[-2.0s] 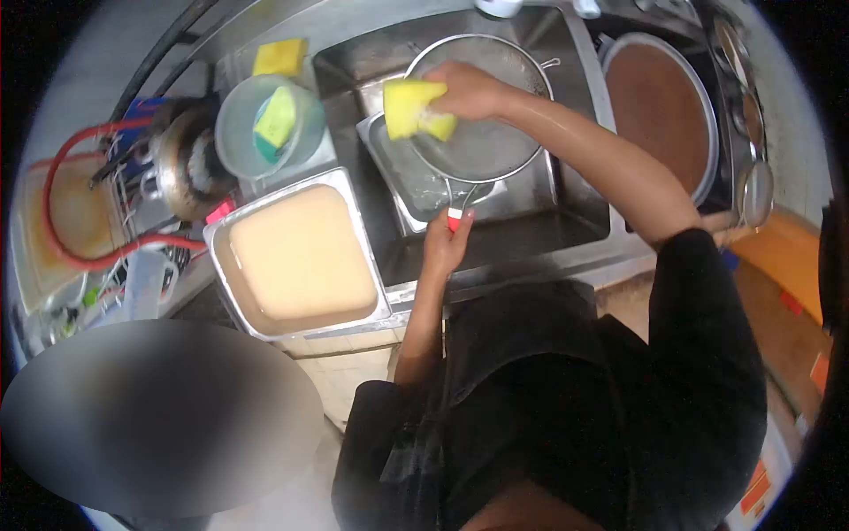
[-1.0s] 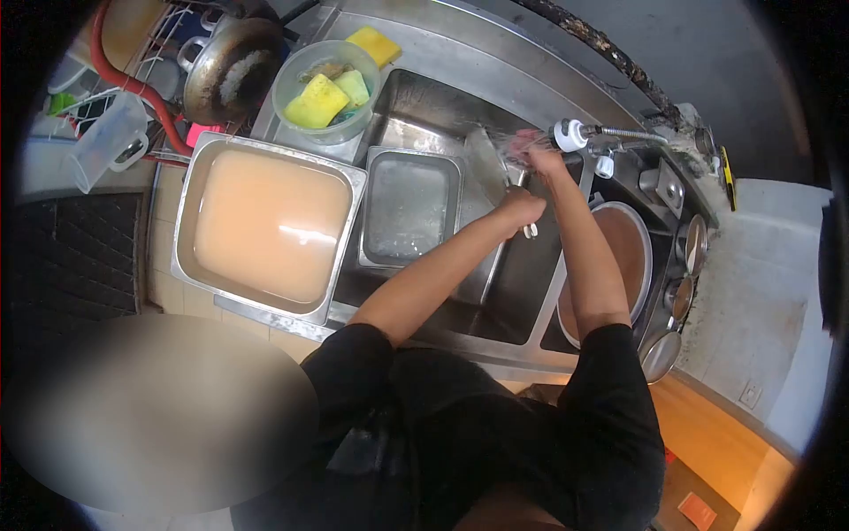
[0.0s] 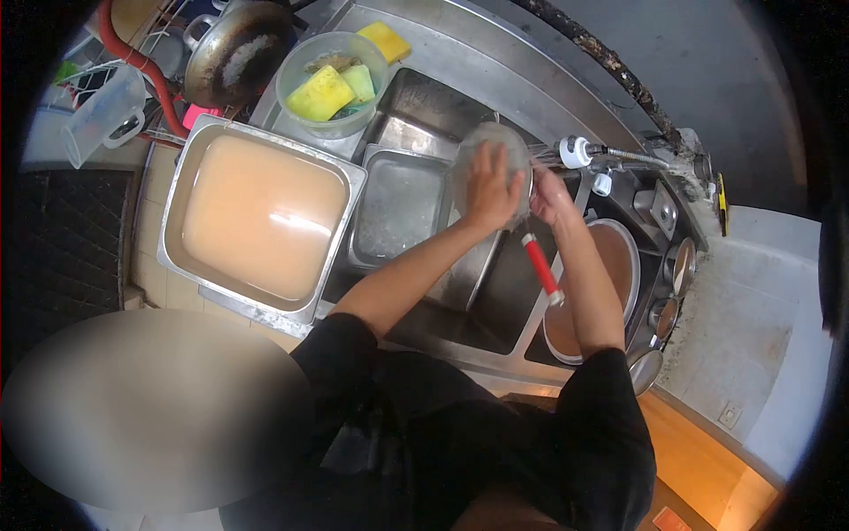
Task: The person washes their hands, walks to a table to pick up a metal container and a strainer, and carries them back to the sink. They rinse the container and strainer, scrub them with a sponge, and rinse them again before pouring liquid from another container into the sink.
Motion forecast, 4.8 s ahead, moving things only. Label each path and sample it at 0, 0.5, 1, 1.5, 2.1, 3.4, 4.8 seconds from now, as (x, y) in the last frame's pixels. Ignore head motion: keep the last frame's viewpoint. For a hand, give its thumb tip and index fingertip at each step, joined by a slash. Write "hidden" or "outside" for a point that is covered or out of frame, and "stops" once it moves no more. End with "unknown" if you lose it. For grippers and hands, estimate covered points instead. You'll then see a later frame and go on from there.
mesh strainer with red handle: (492, 175) (522, 201) (517, 195) (525, 199) (511, 187) (643, 371) (648, 372)
empty steel pan: (401, 208) (401, 208) (401, 208) (401, 208) (401, 208) (401, 208) (465, 191)
left hand: (523, 177)/(505, 151) (556, 178)/(544, 169) (552, 165)/(539, 149) (521, 141)/(513, 142) (493, 133)/(493, 139) (500, 124)/(501, 133) (447, 217)/(443, 198)
right hand: (530, 158)/(515, 163) (578, 198)/(553, 198) (571, 196)/(549, 191) (583, 206)/(560, 194) (530, 273)/(526, 268) (609, 395)/(611, 398) (493, 234)/(498, 229)

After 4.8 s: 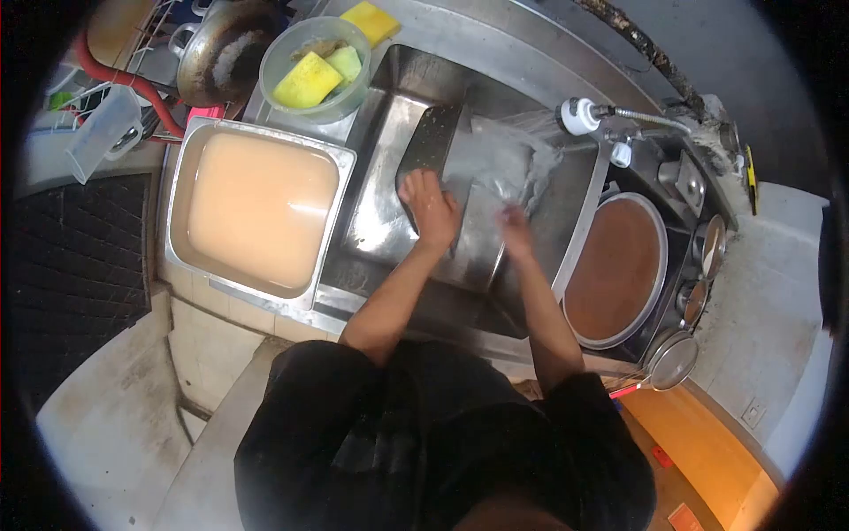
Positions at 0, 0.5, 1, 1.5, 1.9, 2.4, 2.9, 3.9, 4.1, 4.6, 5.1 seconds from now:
empty steel pan: (471, 166) (476, 177) (499, 164) (477, 174) (457, 173) (447, 178) (441, 183) (448, 191) (443, 186) (435, 184) (435, 186)
flexible faucet with white spray head: (578, 115) (564, 149) (569, 164) (561, 156) (557, 159) (554, 163) (554, 158) (569, 151) (569, 143) (566, 173) (568, 181)
left hand: (446, 194)/(440, 174) (516, 205)/(523, 202) (534, 229)/(534, 227) (511, 230)/(512, 212) (510, 173)/(501, 158) (508, 184)/(504, 176) (500, 211)/(501, 205) (424, 180)/(418, 193) (398, 173)/(408, 187) (369, 200)/(397, 192) (370, 220)/(402, 203)
right hand: (503, 210)/(511, 205) (570, 141)/(567, 132) (577, 160)/(576, 145) (567, 152)/(566, 139) (562, 156)/(561, 140) (560, 158)/(560, 144) (556, 156)/(557, 144) (564, 152)/(561, 137) (559, 143)/(556, 128) (571, 170)/(565, 155) (569, 180)/(567, 164)

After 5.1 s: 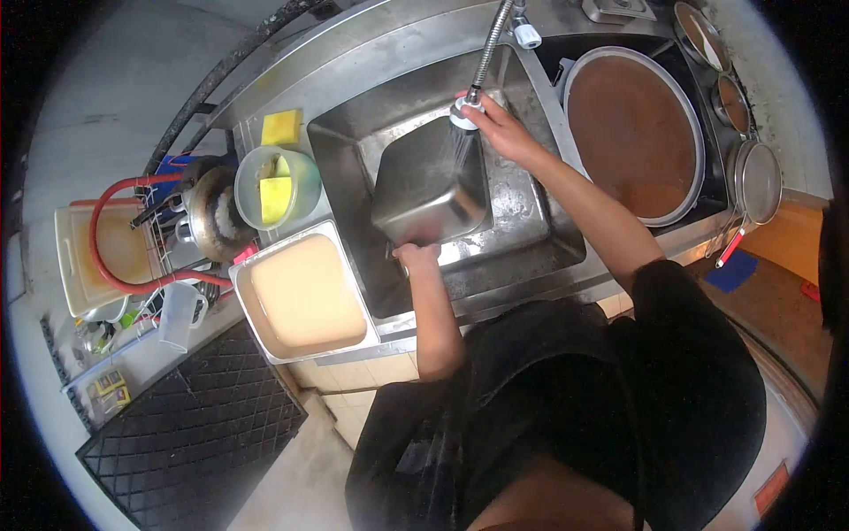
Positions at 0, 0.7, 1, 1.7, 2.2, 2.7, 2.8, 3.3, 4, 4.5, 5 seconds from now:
mesh strainer with red handle: (759, 183) (759, 183) (759, 183) (759, 183) (759, 183) (759, 183) (759, 183) (759, 183) (802, 273) (757, 211) (752, 206)
mesh strainer with wire handle: hidden hidden hidden hidden hidden (748, 179) (748, 179) (748, 179) (793, 267) (741, 208) hidden
empty steel pan: (430, 186) (430, 173) (425, 174) (465, 175) (517, 139) (548, 199) (562, 214) (660, 197) (752, 209) (746, 211) (745, 212)
flexible faucet with white spray head: (466, 113) (464, 92) stops
left hand: (391, 249)/(407, 220) (387, 246)/(404, 219) (382, 245)/(398, 218) (378, 184)/(399, 174) (531, 139)/(500, 107) (448, 178)/(468, 173) (455, 199)/(469, 186) (613, 226)/(611, 204) (733, 164)/(734, 148) (741, 143)/(737, 142) (647, 189)/(644, 183)
right hand: (463, 112)/(460, 99) (470, 156)/(471, 154) (465, 153)/(467, 152) (524, 93)/(514, 117) (593, 114)/(575, 131) (649, 171)/(621, 185) (669, 179)/(643, 187) (741, 223)/(764, 235) (771, 338)/(775, 335) (766, 275)/(766, 281) (775, 238)/(782, 237)

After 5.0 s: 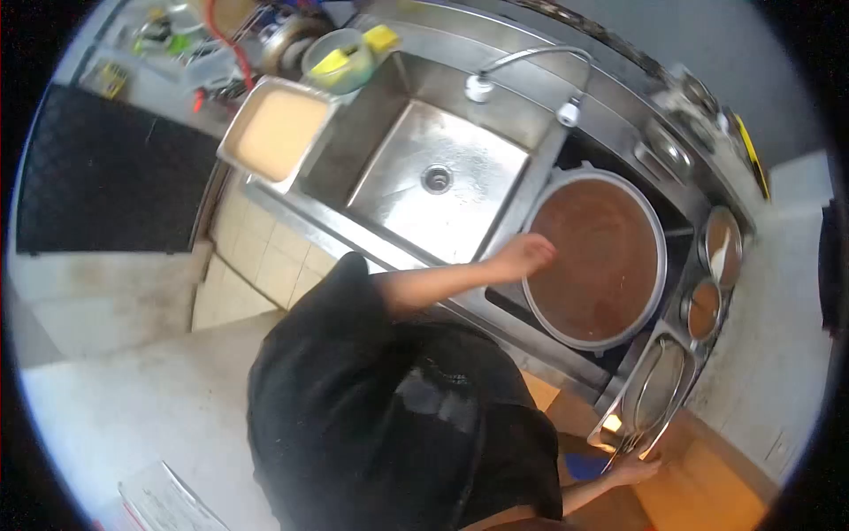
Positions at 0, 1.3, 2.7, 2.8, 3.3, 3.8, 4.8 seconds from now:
steel pan with beige batter: (277, 130) (294, 141) (307, 158) (308, 157) (311, 155) (313, 154) (338, 146)
left hand: (549, 256)/(552, 254) (261, 135)/(266, 133) (267, 128)/(273, 125) (268, 127)/(273, 125) (271, 123)/(272, 123) (274, 120)/(277, 119) (312, 109)/(313, 106)
right hand: (653, 439)/(660, 445) (329, 165)/(338, 174) (348, 196)/(354, 206) (348, 196)/(354, 206) (353, 195)/(357, 207) (357, 197)/(360, 209) (378, 209)/(388, 222)

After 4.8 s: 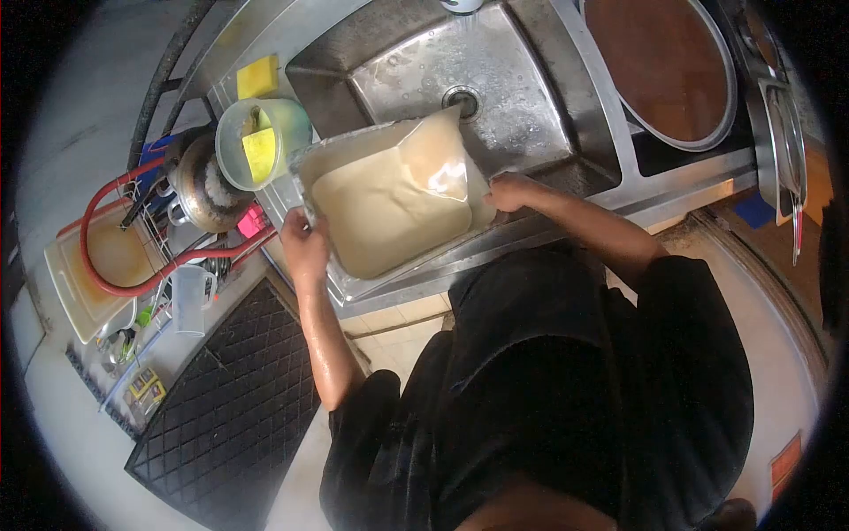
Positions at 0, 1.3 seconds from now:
steel pan with beige batter: (393, 206) (423, 110)
left hand: (321, 215)/(318, 211) (409, 102)/(395, 84)
right hand: (483, 199)/(497, 196) (477, 13)/outside

